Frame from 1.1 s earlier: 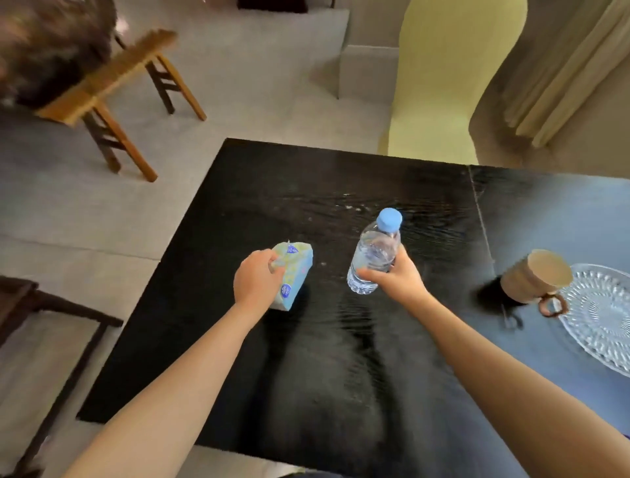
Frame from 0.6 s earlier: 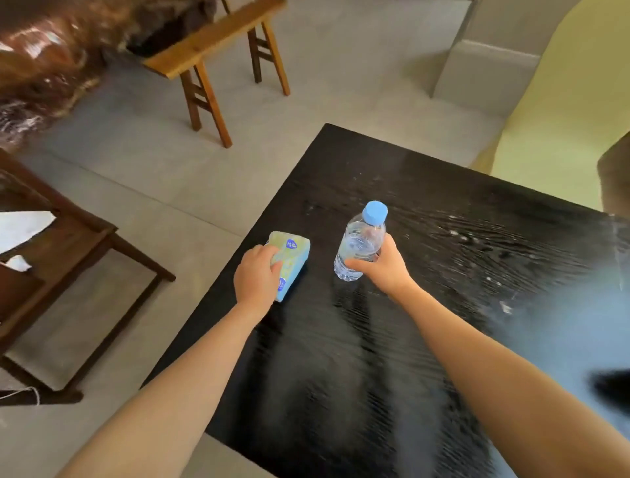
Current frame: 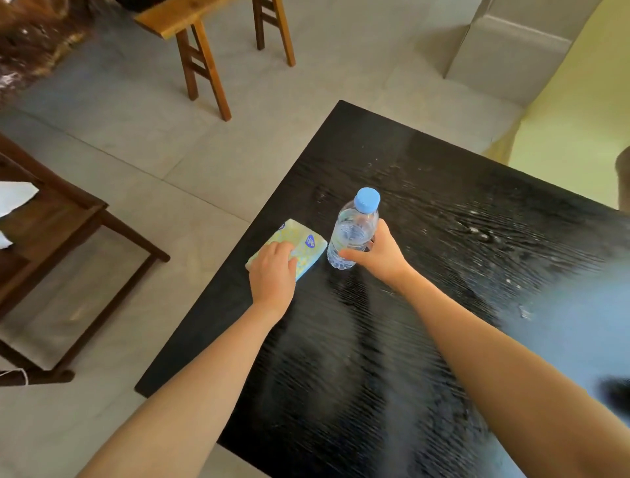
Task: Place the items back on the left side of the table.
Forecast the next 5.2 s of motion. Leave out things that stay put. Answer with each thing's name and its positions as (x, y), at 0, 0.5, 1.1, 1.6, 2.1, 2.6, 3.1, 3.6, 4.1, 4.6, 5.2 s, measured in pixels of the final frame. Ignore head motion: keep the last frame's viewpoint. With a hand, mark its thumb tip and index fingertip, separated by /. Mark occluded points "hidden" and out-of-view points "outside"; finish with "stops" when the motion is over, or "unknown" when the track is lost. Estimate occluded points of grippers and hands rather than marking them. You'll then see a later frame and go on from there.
cream mug with orange handle: outside outside outside outside outside outside outside outside outside (431, 345) (335, 315)
patterned clear glass plate: outside outside outside outside outside outside outside outside outside (506, 313) (443, 316)
left hand: (293, 258)/(290, 251) (299, 255)/(296, 249) (304, 264)/(292, 244) (418, 321)/(405, 305) outside outside outside outside outside/(629, 337) (453, 377)/(415, 319) (357, 344)/(317, 293)
right hand: (342, 253)/(353, 226) (349, 265)/(358, 239) (348, 271)/(367, 237) (487, 320)/(479, 298) outside outside outside outside outside (570, 385)/(585, 383) (478, 383)/(472, 377)

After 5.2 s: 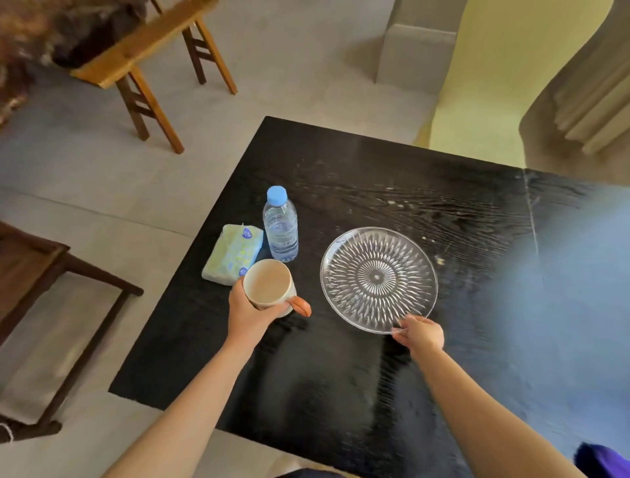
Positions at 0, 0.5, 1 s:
cream mug with orange handle: (270, 288) (276, 276) (275, 272)
left hand: (290, 306)/(254, 274) (297, 296)/(262, 265) (300, 293)/(252, 268)
right hand: (404, 323)/(400, 319) (398, 340)/(397, 340) (396, 345)/(394, 348)

